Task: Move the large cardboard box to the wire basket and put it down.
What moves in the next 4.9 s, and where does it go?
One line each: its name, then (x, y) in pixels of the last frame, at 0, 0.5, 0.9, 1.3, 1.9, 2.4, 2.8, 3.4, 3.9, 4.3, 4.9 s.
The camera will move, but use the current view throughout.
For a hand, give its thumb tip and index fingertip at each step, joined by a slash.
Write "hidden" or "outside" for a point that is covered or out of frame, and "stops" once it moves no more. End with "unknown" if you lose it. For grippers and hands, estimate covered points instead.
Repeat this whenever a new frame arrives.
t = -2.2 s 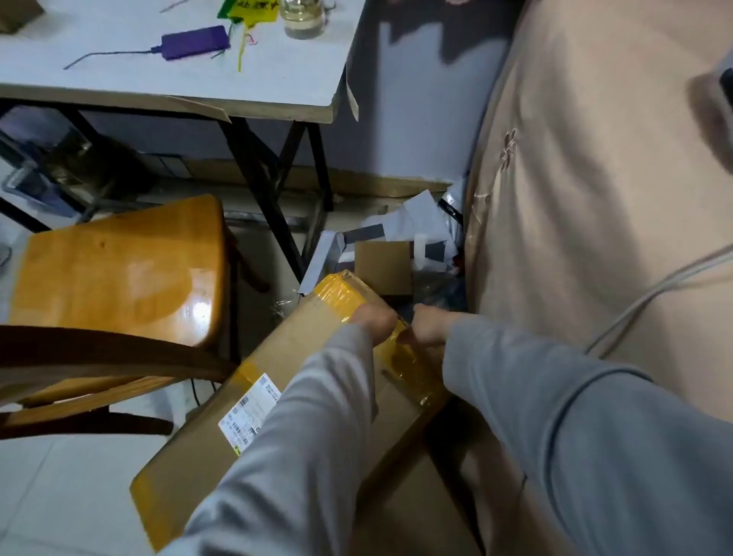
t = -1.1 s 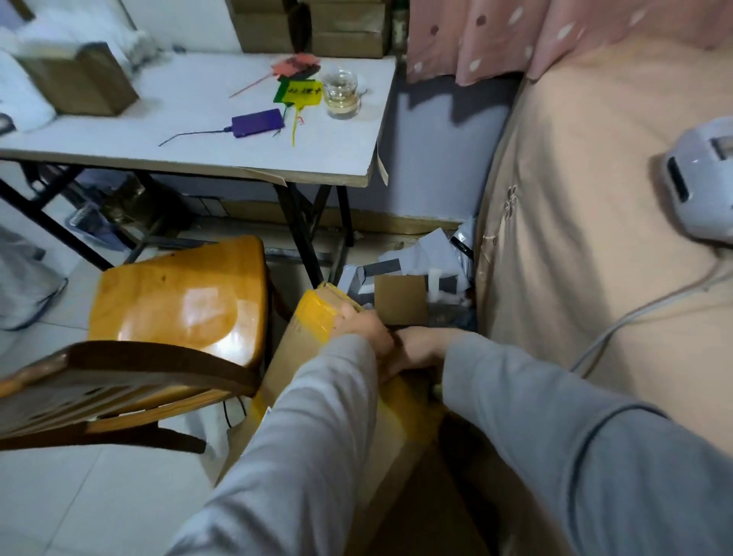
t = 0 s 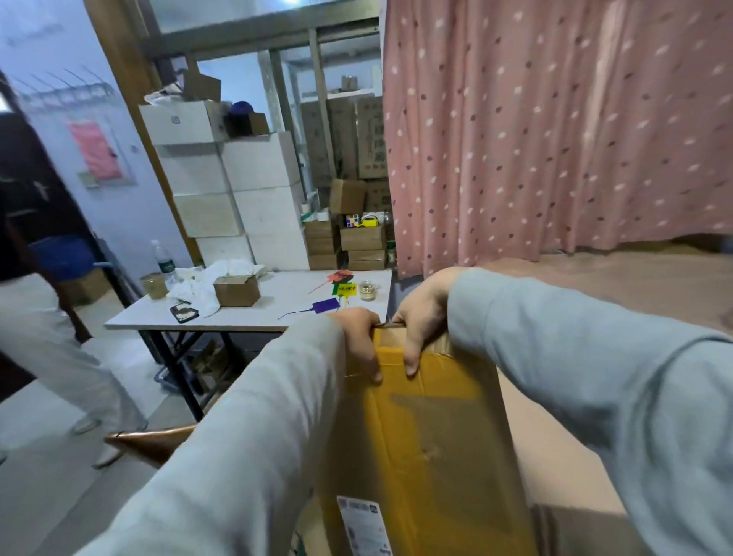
long flat cardboard box with yellow tape: (424, 470) (482, 417) (464, 392) outside hidden hidden hidden hidden hidden hidden hidden
left hand: (383, 375)/(382, 327) (422, 324)/(402, 289) (410, 301)/(373, 269) outside unknown
right hand: (411, 384)/(397, 355) (461, 322)/(431, 297) (459, 291)/(417, 265) (68, 507)/(61, 404) unknown

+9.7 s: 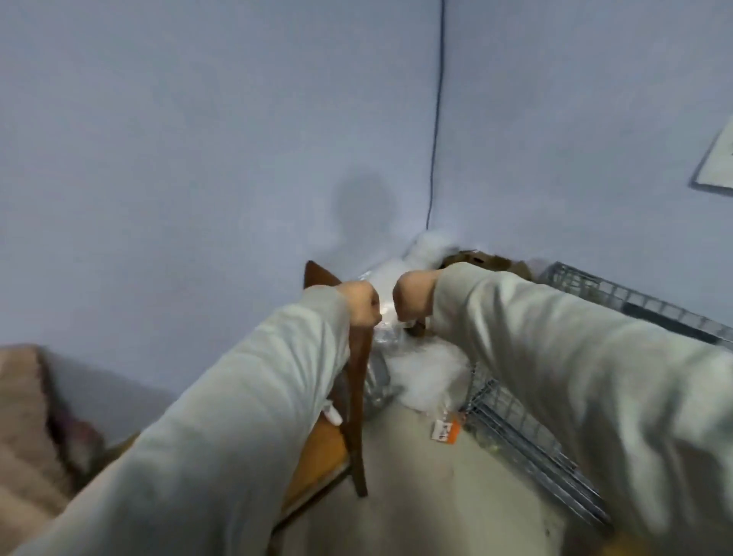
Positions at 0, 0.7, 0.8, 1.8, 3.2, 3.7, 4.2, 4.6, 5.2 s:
left hand: (378, 316)/(373, 321) outside outside unknown
right hand: (404, 318)/(403, 313) outside outside unknown

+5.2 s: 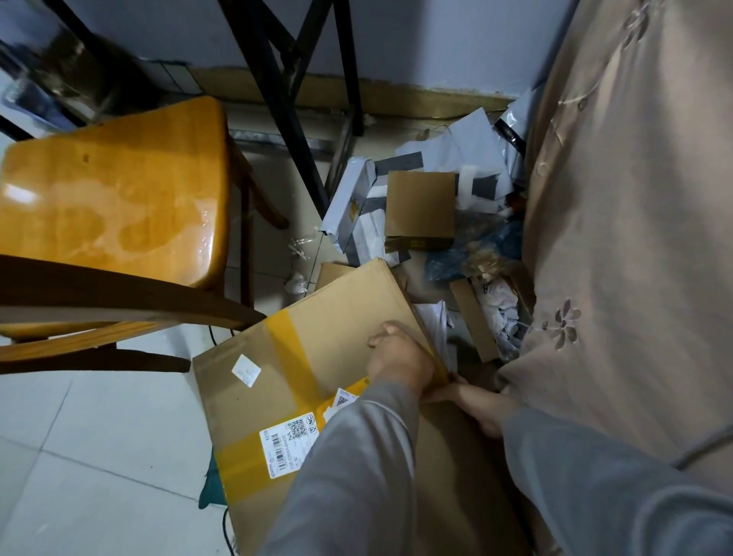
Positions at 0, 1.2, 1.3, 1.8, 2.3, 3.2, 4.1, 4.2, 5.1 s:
wide cardboard box with NC label: (355, 418) (352, 489) (352, 540) outside hidden hidden hidden hidden hidden
left hand: (414, 353)/(375, 321) (339, 409)/(351, 279) (299, 478)/(346, 307) unknown
right hand: (416, 404)/(436, 370) (362, 504)/(406, 339) outside/(367, 361) unknown

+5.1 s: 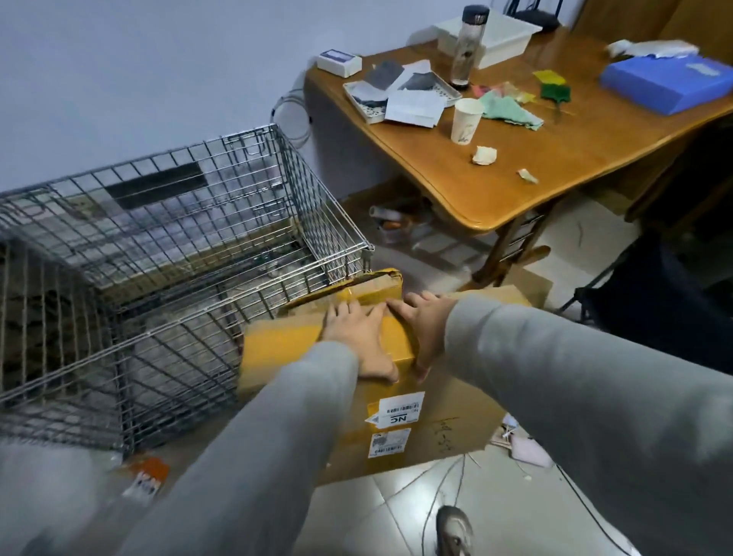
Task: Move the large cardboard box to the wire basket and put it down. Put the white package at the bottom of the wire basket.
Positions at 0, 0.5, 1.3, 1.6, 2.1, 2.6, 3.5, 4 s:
wide cardboard box with NC label: (384, 395) (373, 371) (363, 374) (357, 383) (364, 377) (373, 380) (444, 345) (444, 345)
left hand: (401, 376)/(384, 296) (393, 384)/(378, 332) (382, 388)/(365, 346) (374, 399)/(355, 352) (388, 390)/(369, 348) (397, 402)/(381, 349) (456, 284)/(448, 280) (570, 250)/(564, 247)
right hand: (413, 378)/(387, 292) (402, 330)/(401, 320) (387, 333)/(387, 335) (384, 339)/(385, 341) (387, 344)/(391, 343) (397, 330)/(402, 335) (453, 280)/(460, 285) (574, 249)/(578, 256)

